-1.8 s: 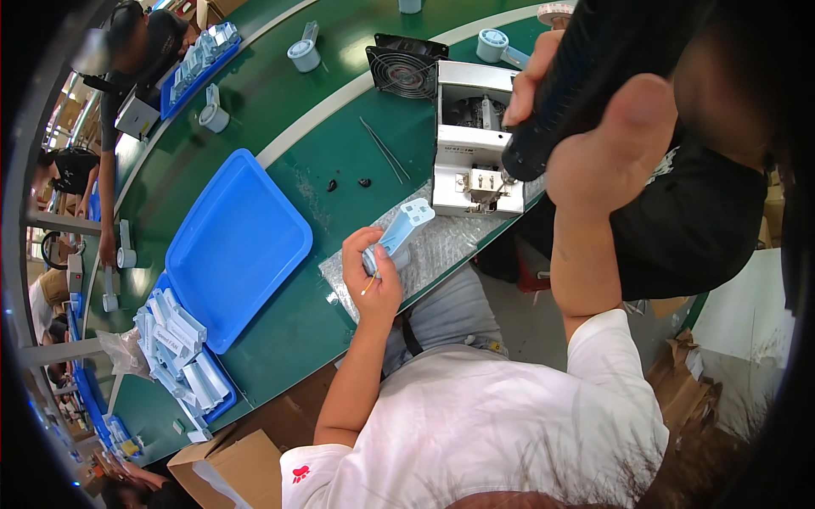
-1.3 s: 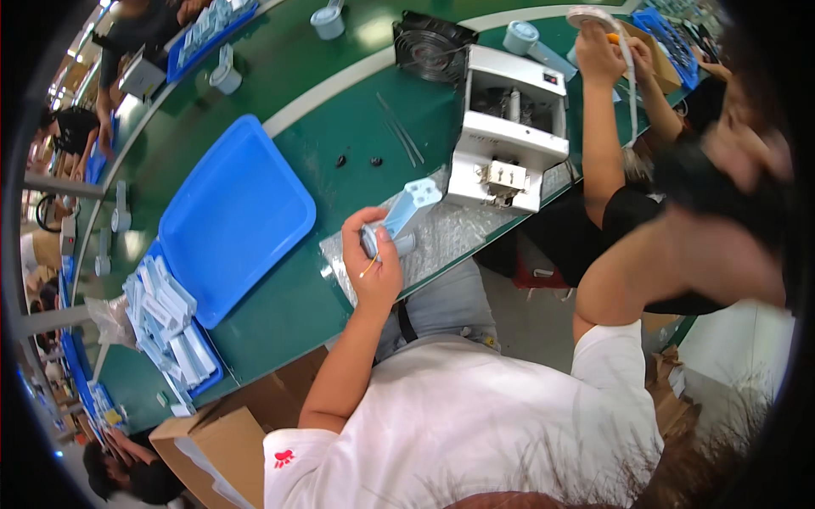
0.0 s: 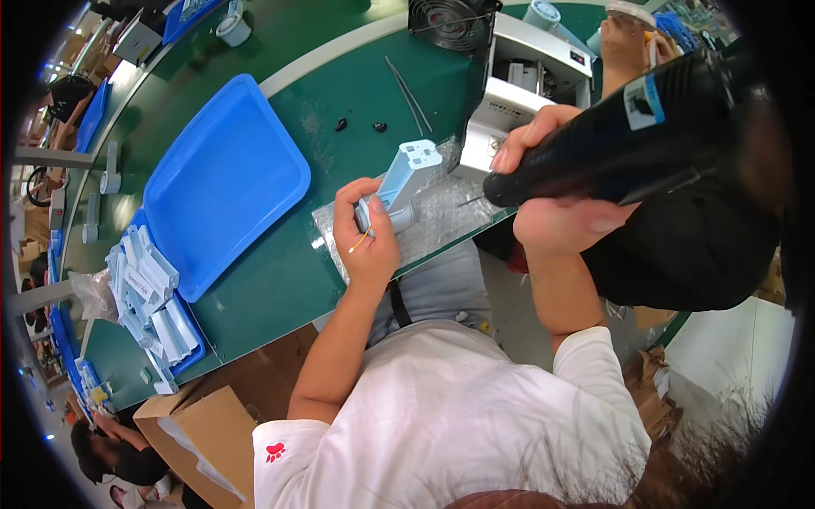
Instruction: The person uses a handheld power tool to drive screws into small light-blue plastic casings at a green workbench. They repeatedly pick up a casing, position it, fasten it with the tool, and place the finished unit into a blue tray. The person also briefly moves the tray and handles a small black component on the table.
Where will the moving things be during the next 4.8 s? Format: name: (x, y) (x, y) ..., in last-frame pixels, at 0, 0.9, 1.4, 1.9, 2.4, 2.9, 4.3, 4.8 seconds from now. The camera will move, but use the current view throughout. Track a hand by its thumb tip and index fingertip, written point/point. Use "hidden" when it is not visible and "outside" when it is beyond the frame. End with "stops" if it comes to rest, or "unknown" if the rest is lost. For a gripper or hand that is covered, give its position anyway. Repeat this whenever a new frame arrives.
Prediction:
black electric screwdriver: (624, 137) hidden (681, 66) (625, 90) (622, 104) (680, 101) (611, 119) (618, 102)
light-blue plastic fan casing: (396, 185) (412, 178) (417, 189) (434, 199) (433, 205) (423, 191) (438, 205) (423, 199)
left hand: (372, 197)/(376, 185) (382, 195)/(385, 186) (388, 201)/(398, 191) (398, 206)/(407, 197) (394, 210)/(406, 199) (389, 205)/(399, 191) (395, 208)/(410, 198) (391, 209)/(403, 198)

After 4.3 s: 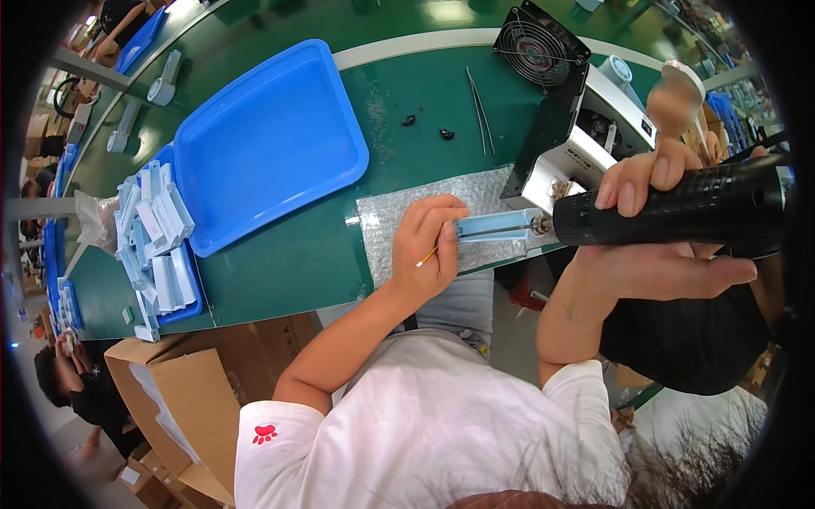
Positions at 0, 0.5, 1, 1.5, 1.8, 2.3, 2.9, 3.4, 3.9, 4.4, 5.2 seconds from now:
black electric screwdriver: (675, 207) (689, 198) (746, 184) (712, 261) (691, 217) (698, 218) (702, 221) (762, 282) (715, 94) (714, 123) (712, 123)
light-blue plastic fan casing: (484, 228) (478, 220) (484, 213) (494, 227) (487, 228) (484, 231) (482, 234) (496, 224) outside stops
left hand: (447, 221)/(461, 214) (441, 220)/(454, 212) (440, 217)/(453, 209) (448, 224)/(459, 214) (450, 224)/(460, 213) (445, 225)/(456, 216) (439, 227)/(449, 216) (447, 221)/(454, 213) outside outside outside
right hand: (745, 295)/(723, 137) (732, 291)/(672, 157) (786, 243)/(742, 148) (773, 327)/(771, 160) (745, 305)/(681, 142) (731, 320)/(681, 185) (707, 315)/(604, 184) (751, 340)/(755, 203) (678, 117)/(697, 90) (672, 156)/(666, 109) (662, 154)/(660, 110)

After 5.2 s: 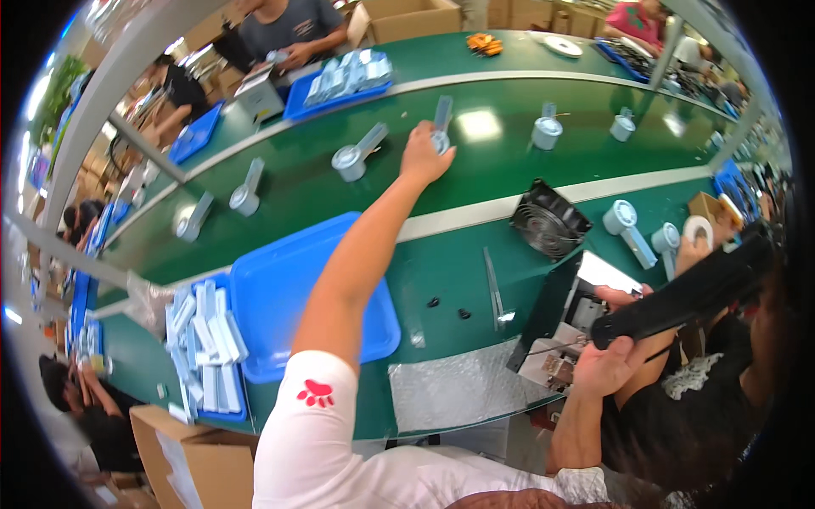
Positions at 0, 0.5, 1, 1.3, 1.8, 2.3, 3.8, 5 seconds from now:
black electric screwdriver: (688, 293) (692, 281) (680, 254) (675, 254) (687, 335) (700, 370) (631, 393) (630, 399)
light-blue plastic fan casing: (247, 191) (247, 191) (254, 183) (258, 176) (437, 368) (488, 382) (486, 395) (491, 391)
left hand: (453, 150)/(435, 128) (269, 164)/(250, 155) (256, 177)/(249, 173) (250, 177)/(249, 177) (400, 352)/(409, 347) (462, 385)/(466, 373) (461, 395)/(469, 383) (456, 391)/(468, 381)
right hand: (627, 346)/(644, 285) (616, 340)/(632, 288) (597, 322)/(630, 281) (597, 321)/(625, 280) (759, 330)/(730, 263) (715, 376)/(741, 328) (684, 430)/(638, 347) (707, 461)/(678, 360)

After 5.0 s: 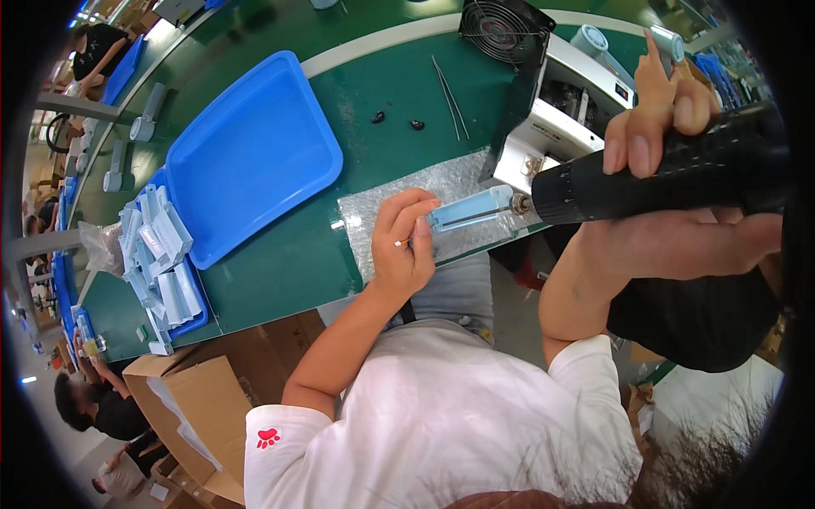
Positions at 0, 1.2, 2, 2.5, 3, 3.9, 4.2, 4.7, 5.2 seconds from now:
black electric screwdriver: (662, 172) (728, 190) (715, 151) (675, 200) (657, 194) (680, 200) (764, 194) (691, 53) (687, 67)
light-blue plastic fan casing: (463, 211) (464, 210) (465, 219) (470, 220) (468, 223) (467, 224) (468, 220) (445, 205) (444, 201)
left hand: (420, 218)/(433, 205) (422, 219)/(434, 204) (424, 223)/(434, 208) (425, 220)/(439, 207) (427, 223)/(440, 208) (428, 221)/(439, 209) (422, 221)/(432, 208) (402, 206)/(412, 198) (407, 210)/(410, 196)

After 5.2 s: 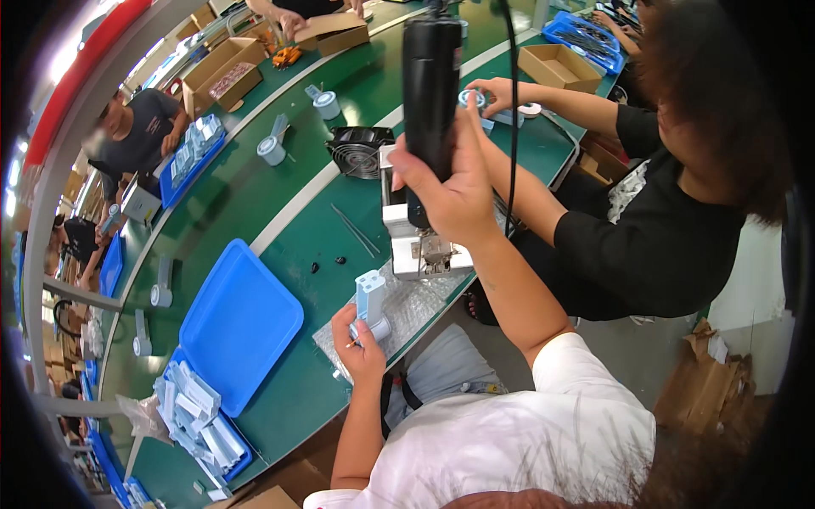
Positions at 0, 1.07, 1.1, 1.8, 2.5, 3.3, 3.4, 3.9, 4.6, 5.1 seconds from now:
black electric screwdriver: (432, 108) (421, 96) (419, 93) (464, 98) (453, 83) (418, 78) (417, 77) (437, 106) (442, 136) (445, 159)
light-blue plastic fan casing: (371, 305) (261, 300) (274, 299) (216, 178) (233, 186) stops
light-blue plastic fan casing: (162, 284) (162, 284) (162, 284) (162, 284) (177, 272) (248, 325) (279, 320) (367, 303) (388, 308) (390, 310)
left hand: (360, 323)/(359, 312) (243, 319)/(253, 296) (258, 315)/(270, 292) (244, 187)/(220, 190) (184, 275)/(170, 271) (236, 341)/(243, 332) (266, 337)/(270, 329) (354, 323)/(350, 312) (377, 323)/(370, 309) (379, 326)/(371, 310)
right hand: (390, 162)/(416, 95) (425, 169)/(410, 133) (425, 170)/(411, 131) (433, 172)/(423, 129) (409, 186)/(406, 141) (399, 187)/(419, 119) (399, 184)/(420, 117) (406, 158)/(434, 105) (457, 71)/(437, 59) (477, 141)/(432, 126)

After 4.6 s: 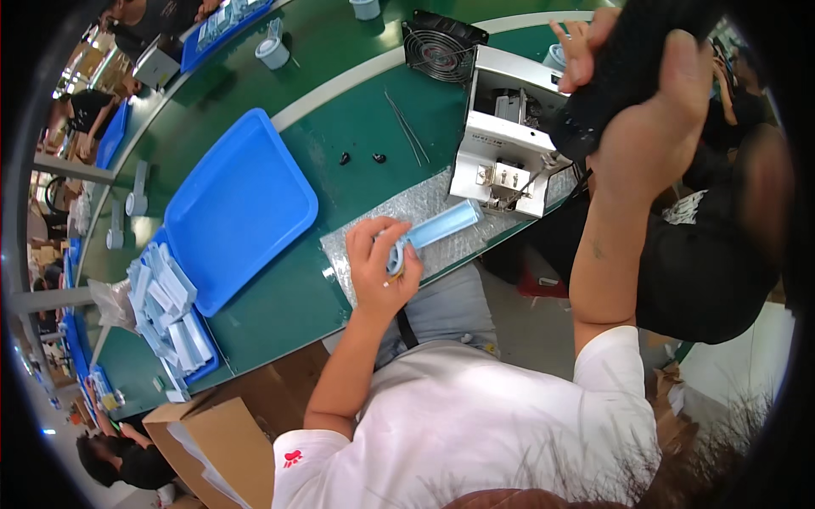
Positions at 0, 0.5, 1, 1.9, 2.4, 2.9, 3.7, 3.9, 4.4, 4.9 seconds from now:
black electric screwdriver: (630, 70) (618, 96) (596, 148) (593, 164) (663, 168) (649, 86) (576, 167) (560, 173) (578, 191) (680, 142)
left hand: (407, 244)/(405, 226) (407, 249)/(405, 228) (417, 253)/(416, 230) (434, 261)/(428, 236) (427, 250)/(417, 224) (403, 249)/(404, 227) (417, 260)/(417, 233) (417, 260)/(417, 234) (415, 259)/(415, 236) (411, 254)/(410, 231)
right hand: (707, 32)/outside (685, 107)/(606, 52) (744, 217)/(613, 44) (671, 195)/(596, 119) (718, 162)/(651, 87) (715, 85)/(673, 16) (739, 229)/(590, 91) (725, 245)/(570, 101) (708, 242)/(591, 131) (782, 194)/(693, 53)

